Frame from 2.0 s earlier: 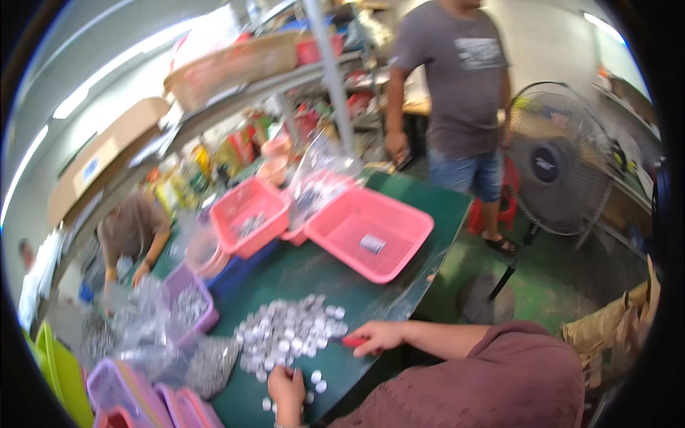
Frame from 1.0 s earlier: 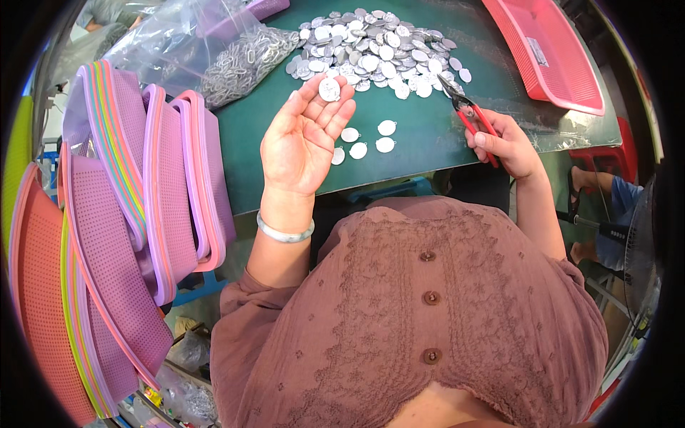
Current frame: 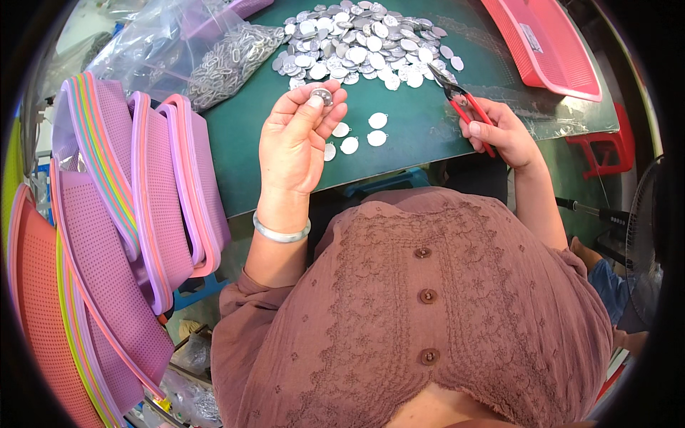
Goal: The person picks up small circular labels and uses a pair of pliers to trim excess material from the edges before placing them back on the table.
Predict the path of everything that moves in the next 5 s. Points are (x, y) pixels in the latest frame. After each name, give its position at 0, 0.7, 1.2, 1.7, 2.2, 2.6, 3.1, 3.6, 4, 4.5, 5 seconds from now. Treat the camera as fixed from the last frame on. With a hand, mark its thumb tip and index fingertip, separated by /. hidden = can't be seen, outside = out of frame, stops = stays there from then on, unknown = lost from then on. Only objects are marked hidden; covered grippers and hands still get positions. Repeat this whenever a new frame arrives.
red-handled pliers: (457, 98) (457, 99) (458, 99) (457, 108) (427, 118) (430, 110) (440, 107) (448, 94) (442, 90) stops
oval silver metal tag: (321, 97) (333, 104) (350, 112) (351, 104) (372, 100) (371, 91) (383, 83) (393, 69) (389, 67) (389, 67) hidden
left hand: (314, 98)/(320, 85) (329, 102)/(332, 91) (332, 110)/(332, 93) (351, 113)/(344, 110) (373, 101)/(373, 89) (372, 92)/(374, 81) (383, 82)/(389, 89) (395, 66)/(397, 56) (394, 65)/(396, 58) (390, 65)/(393, 57) (335, 115)/(331, 110)
right hand: (469, 126)/(454, 111) (467, 128)/(451, 108) (466, 130)/(451, 109) (461, 136)/(445, 111) (439, 158)/(428, 104) (435, 142)/(425, 95) (444, 139)/(436, 92) (461, 128)/(452, 78) (455, 127)/(451, 77) (454, 127)/(448, 72) (440, 122)/(442, 77)

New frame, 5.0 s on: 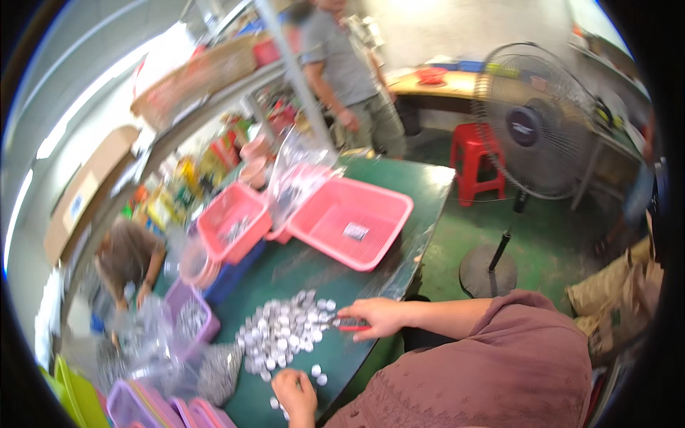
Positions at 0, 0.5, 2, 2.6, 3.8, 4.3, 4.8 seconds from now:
red-handled pliers: (345, 323) (365, 317) (356, 327) (351, 321) (353, 326) stops
small silver metal tag: hidden hidden hidden hidden (285, 358) (286, 353) (248, 381)
left hand: (305, 376)/(301, 375) (320, 369)/(309, 362) (288, 387)/(282, 385) (275, 391)/(267, 386) (280, 358)/(284, 356) (284, 356)/(287, 352) (247, 381)/(246, 379)
right hand: (356, 340)/(339, 315) (380, 337)/(364, 308) (370, 343)/(349, 318) (366, 331)/(350, 308) (371, 333)/(352, 310) stops

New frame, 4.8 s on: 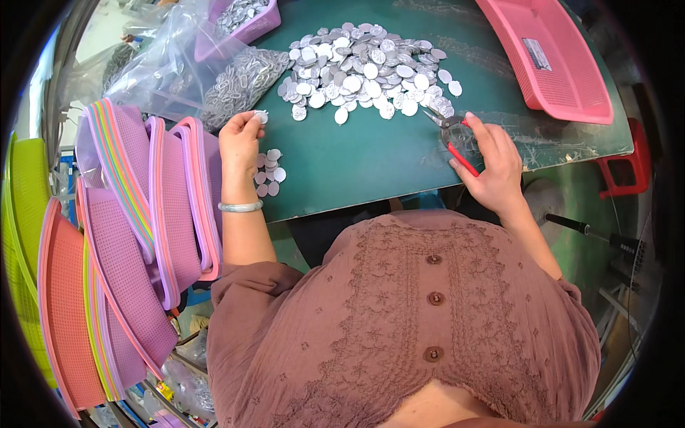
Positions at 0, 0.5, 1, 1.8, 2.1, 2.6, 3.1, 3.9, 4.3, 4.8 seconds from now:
small silver metal tag: (261, 117) (277, 102) (314, 107) (308, 111) (253, 123) (248, 128) stops
left hand: (259, 117)/(260, 113) (275, 110)/(279, 99) (304, 124)/(313, 84) (305, 106)/(310, 90) (250, 122)/(248, 114) (300, 96)/(284, 80) (320, 94)/(303, 80) (344, 119)/(327, 93) (325, 83)/(305, 66) (353, 138)/(351, 115)

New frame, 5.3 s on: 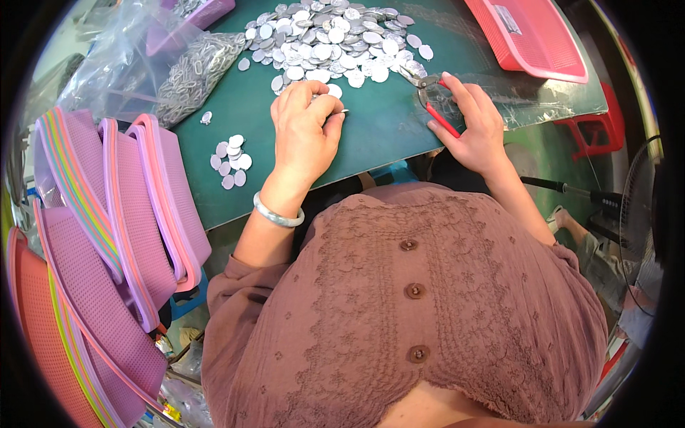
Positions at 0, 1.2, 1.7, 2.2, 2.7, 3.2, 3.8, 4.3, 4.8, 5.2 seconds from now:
red-handled pliers: hidden (431, 98) (429, 95) (428, 103) (426, 112) (425, 121) (408, 129) (406, 131) (413, 121) (422, 103)
oval silver metal tag: (341, 110) (358, 126) (367, 134) (361, 130) (357, 132) (343, 112) (352, 113) (352, 116) (276, 124) (260, 127)
left hand: (339, 117)/(338, 111) (358, 133)/(352, 121) (367, 145)/(353, 124) (361, 137)/(356, 125) (350, 144)/(348, 124) (334, 111)/(343, 115) (342, 110)/(352, 114) (343, 111)/(352, 108) (267, 122)/(274, 122) (283, 122)/(276, 110)

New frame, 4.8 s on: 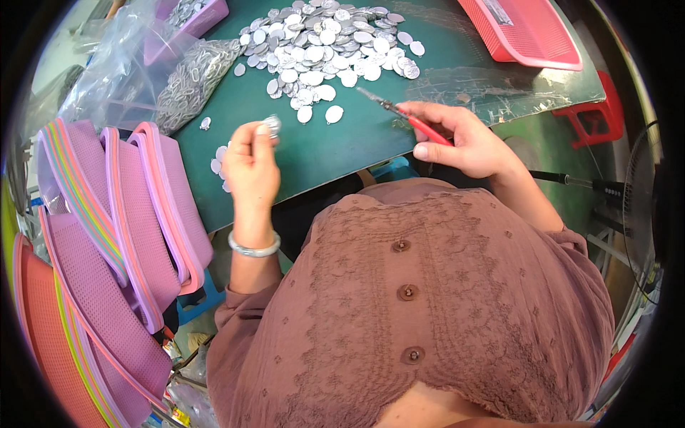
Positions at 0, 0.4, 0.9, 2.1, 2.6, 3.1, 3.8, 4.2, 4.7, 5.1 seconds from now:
red-handled pliers: (407, 117) (415, 99) (418, 99) (402, 114) (398, 116) (400, 118) (413, 99) stops
oval silver metal tag: (272, 126) (257, 130) (238, 136) stops
oval silver metal tag: (334, 113) (334, 113) (341, 122) (341, 105) (347, 106) (348, 107) (340, 107) (322, 117) stops
left hand: (264, 125)/(271, 125) (280, 124)/(272, 113) (329, 114)/(326, 116) (345, 106)/(341, 98) (350, 108)/(348, 101) (352, 108)/(351, 103) (321, 112)/(336, 101) (305, 121)/(320, 112) stops
right hand: (416, 154)/(402, 114) (421, 136)/(411, 96) (422, 133)/(411, 94) (414, 152)/(404, 102) (411, 153)/(397, 109) (410, 152)/(396, 118) (418, 130)/(407, 99) stops

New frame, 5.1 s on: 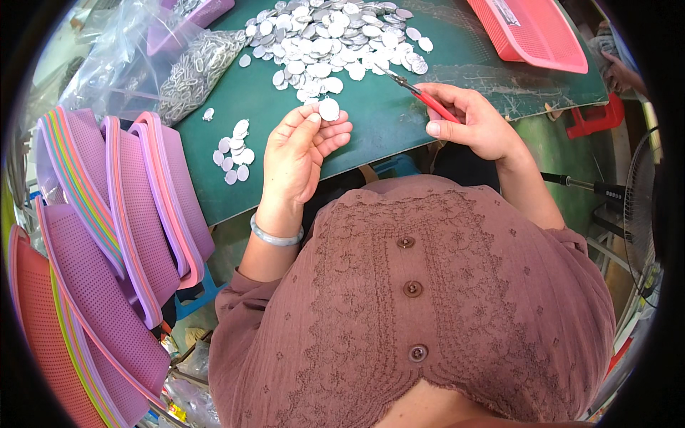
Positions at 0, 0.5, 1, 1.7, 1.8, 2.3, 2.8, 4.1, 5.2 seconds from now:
red-handled pliers: (422, 95) (421, 96) (421, 94) (410, 104) (409, 104) (404, 107) stops
oval silver metal tag: (329, 109) (263, 124) (247, 116) stops
oval silver metal tag: hidden (311, 106) (323, 102) (342, 96) (347, 97) (353, 97) stops
left hand: (312, 114)/(327, 106) (258, 124)/(253, 116) (343, 90)/(319, 88) (336, 91)/(341, 88) (344, 92)/(347, 89) (358, 96)/(357, 91) (355, 95)/(355, 94) (359, 98)/(360, 94) (353, 101)/(356, 92)
right hand: (428, 129)/(415, 96) (427, 130)/(414, 98) (427, 129)/(415, 97) (421, 142)/(407, 99) (420, 145)/(405, 100) (417, 146)/(401, 106) (418, 147)/(400, 109) (420, 147)/(401, 116) (417, 146)/(398, 114)

